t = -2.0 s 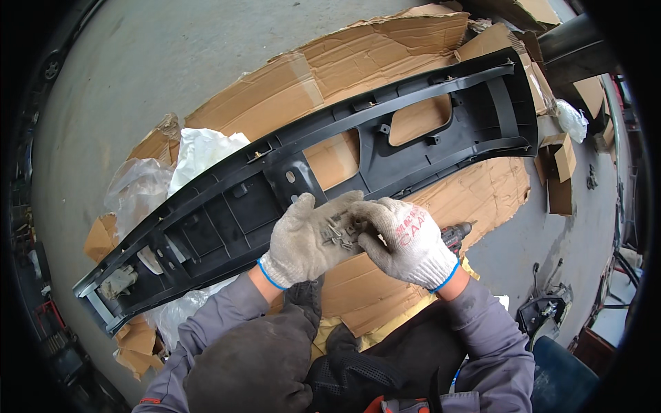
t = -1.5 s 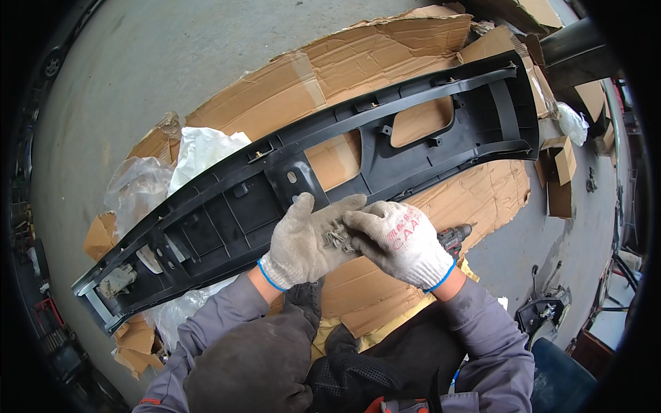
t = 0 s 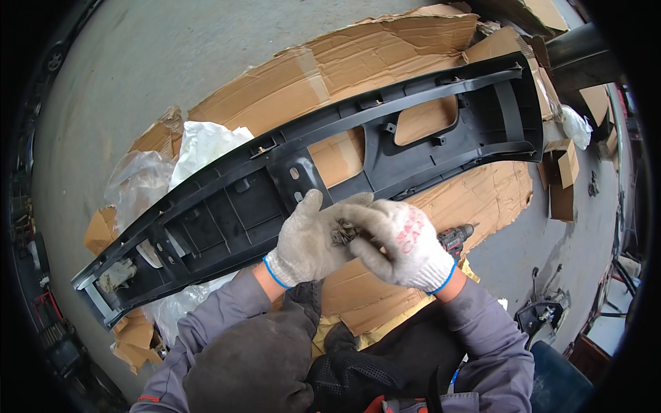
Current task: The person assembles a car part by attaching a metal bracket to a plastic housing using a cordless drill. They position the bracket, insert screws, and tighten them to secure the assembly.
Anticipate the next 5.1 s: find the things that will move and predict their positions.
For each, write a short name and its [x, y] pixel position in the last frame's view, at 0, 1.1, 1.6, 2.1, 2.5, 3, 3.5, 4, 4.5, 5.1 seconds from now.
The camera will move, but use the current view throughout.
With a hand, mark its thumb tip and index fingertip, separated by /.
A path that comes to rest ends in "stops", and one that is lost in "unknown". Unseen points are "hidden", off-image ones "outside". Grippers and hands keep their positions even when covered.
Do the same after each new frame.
small metal U-clip: hidden hidden hidden [361, 212] [362, 214] [362, 214] [377, 177] [386, 137] [385, 129] [388, 127]
left hand: [308, 184]/[372, 201] [310, 184]/[372, 202] [344, 214]/[368, 218] [351, 212]/[356, 216] [353, 216]/[356, 217] [355, 217]/[356, 217] [373, 181]/[371, 186] [384, 136]/[383, 143] [382, 131]/[383, 138] [369, 144]/[370, 151]
right hand: [361, 243]/[351, 215] [358, 241]/[356, 225] [359, 230]/[357, 214] [369, 223]/[368, 210] [370, 214]/[364, 212] [370, 216]/[363, 214] [384, 178]/[382, 179] [400, 161]/[406, 168] [399, 161]/[405, 168] [385, 137]/[391, 129]

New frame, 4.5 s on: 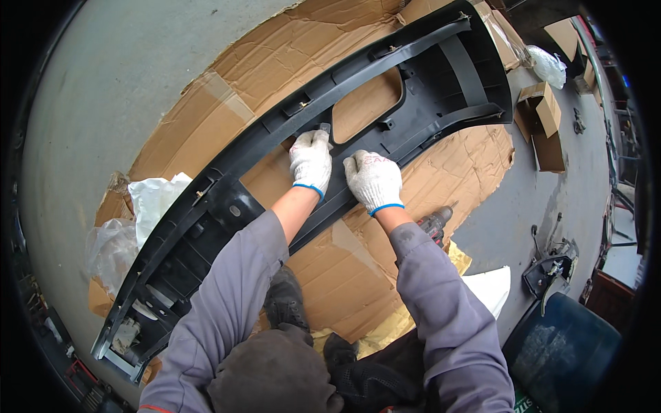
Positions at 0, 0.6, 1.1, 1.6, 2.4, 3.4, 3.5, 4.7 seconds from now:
handful of screws and clips: hidden hidden [290, 217] [304, 237] [304, 237] hidden hidden hidden
small metal U-clip: hidden hidden [300, 204] hidden hidden [315, 209] [317, 207] [412, 80]
left hand: [322, 131]/[326, 137] [309, 151]/[314, 157] [260, 182]/[309, 181] [256, 188]/[332, 199] [283, 201]/[325, 204] [313, 209]/[318, 208] [312, 208]/[316, 207] [254, 137]/[249, 135]
right hand: [348, 160]/[358, 164] [327, 136]/[333, 126] [331, 166]/[330, 141] [320, 229]/[303, 211] [311, 227]/[315, 214] [323, 217]/[320, 200] [322, 216]/[320, 203] [417, 79]/[412, 84]

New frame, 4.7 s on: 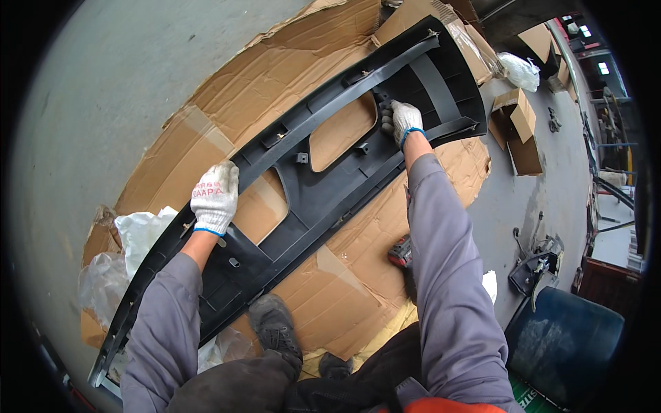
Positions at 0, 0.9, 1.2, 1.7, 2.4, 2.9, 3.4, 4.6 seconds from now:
gray fog lamp housing: hidden hidden hidden hidden hidden [459, 366] [434, 368] [350, 127]
left hand: [234, 169]/[229, 167] [234, 170]/[229, 168] [234, 171]/[228, 168] [234, 171]/[229, 169] [231, 170]/[226, 167] [205, 158]/[198, 153] [198, 138]/[192, 131] [236, 165]/[232, 162]
right hand: [390, 100]/[386, 105] [387, 100]/[379, 103] [385, 99]/[376, 103] [375, 98]/[383, 110] [373, 98]/[379, 104] [425, 296]/[430, 288] [441, 370]/[445, 386] [376, 130]/[351, 113]

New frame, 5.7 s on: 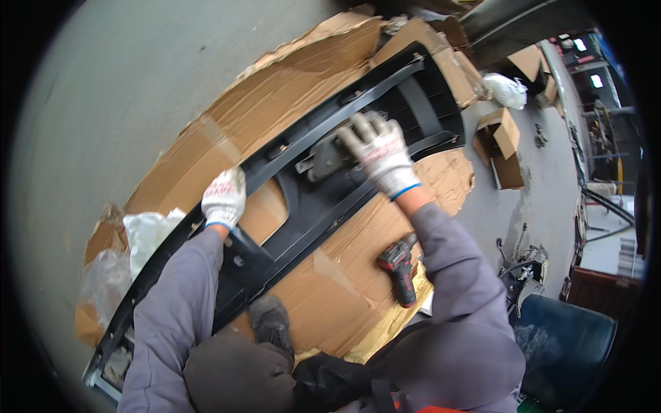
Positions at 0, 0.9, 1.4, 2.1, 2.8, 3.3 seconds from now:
handful of screws and clips: hidden hidden hidden [258, 274] [268, 316] [272, 313]
left hand: [244, 174]/[238, 173] [236, 170]/[228, 168] [240, 170]/[231, 168] [247, 242]/[267, 241] [243, 289]/[286, 288] [247, 286]/[289, 283]
right hand: [364, 149]/[347, 131] [343, 125]/[374, 127] [348, 118]/[381, 124] [339, 294]/[344, 270] [287, 327]/[292, 311] [301, 318]/[293, 305]

